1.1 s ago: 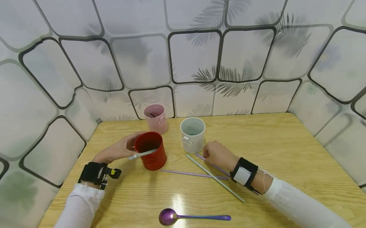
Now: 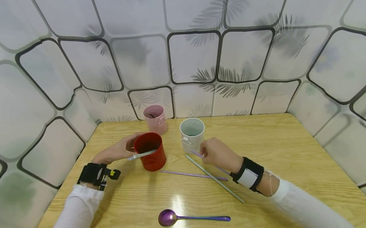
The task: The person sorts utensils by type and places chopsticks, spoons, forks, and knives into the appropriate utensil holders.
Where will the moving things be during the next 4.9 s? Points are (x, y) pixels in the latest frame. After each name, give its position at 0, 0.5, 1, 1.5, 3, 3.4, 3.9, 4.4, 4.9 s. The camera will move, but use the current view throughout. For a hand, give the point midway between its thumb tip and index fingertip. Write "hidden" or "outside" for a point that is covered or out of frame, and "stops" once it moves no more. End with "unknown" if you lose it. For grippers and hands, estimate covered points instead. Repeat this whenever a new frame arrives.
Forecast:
lavender chopstick with silver end: (223, 170) (223, 170) (211, 156) (190, 139) (161, 141) (155, 140) (149, 147) (144, 152) (141, 154)
right hand: (204, 157) (200, 155) (195, 143) (191, 132) (163, 139) (156, 141) (149, 149) (145, 153) (145, 155)

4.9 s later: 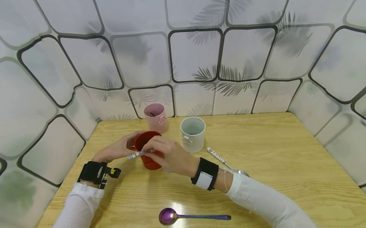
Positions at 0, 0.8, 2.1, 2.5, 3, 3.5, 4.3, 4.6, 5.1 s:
pale green chopstick with silver end: (213, 176) (213, 176) (213, 176) (213, 176) (213, 176) (212, 175) (211, 174) (208, 171) (198, 160)
right hand: (146, 155) (175, 135) (185, 153) (189, 154) (192, 158) (192, 161) (192, 159) (189, 156) (182, 147)

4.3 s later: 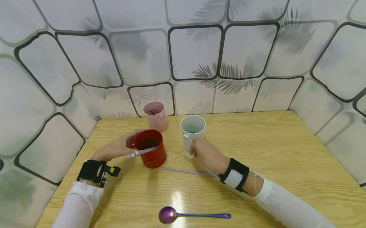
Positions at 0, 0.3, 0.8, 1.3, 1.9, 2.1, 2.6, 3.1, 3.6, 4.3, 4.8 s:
pale green chopstick with silver end: (212, 173) (209, 171) (199, 160) (191, 153) (181, 133) (182, 131) (181, 133) (168, 142) (155, 142) (150, 143) (147, 145)
right hand: (192, 158) (189, 155) (183, 146) (180, 140) (180, 137) (182, 134) (184, 133) (172, 142) (156, 145) (151, 145) (150, 147)

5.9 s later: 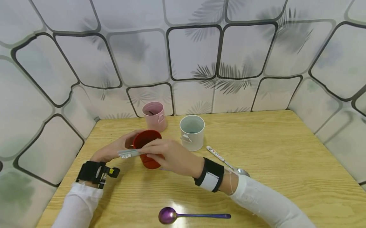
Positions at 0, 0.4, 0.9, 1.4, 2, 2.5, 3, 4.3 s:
lavender chopstick with silver end: (165, 169) (165, 169) (165, 169) (165, 169) (165, 169) (174, 170) (177, 172) (172, 171)
right hand: (144, 155) (145, 158) (155, 157) (169, 160) (176, 167) (179, 170) (182, 169) (177, 168)

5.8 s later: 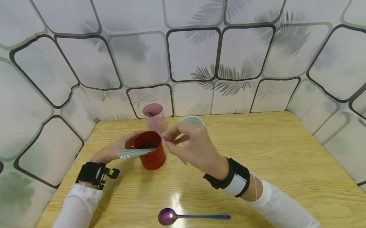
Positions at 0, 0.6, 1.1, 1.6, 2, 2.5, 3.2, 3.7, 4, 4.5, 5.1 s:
lavender chopstick with silver end: (167, 141) (168, 129) (169, 130) (156, 138) (151, 142) (144, 148) (139, 151) stops
right hand: (166, 142) (170, 129) (170, 129) (158, 141) (153, 145) (147, 150) (145, 154) (145, 155) (145, 155) (146, 156) (157, 146)

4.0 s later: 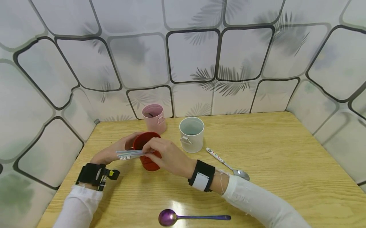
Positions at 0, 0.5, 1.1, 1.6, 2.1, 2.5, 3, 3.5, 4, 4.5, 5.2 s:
left hand: (143, 144) (142, 144) (143, 145) (143, 145) (143, 145) (143, 145) (142, 144) (110, 124) (136, 136) (201, 185) (211, 220)
right hand: (145, 155) (146, 156) (156, 147) (182, 129) (202, 116) (201, 119) (196, 127) stops

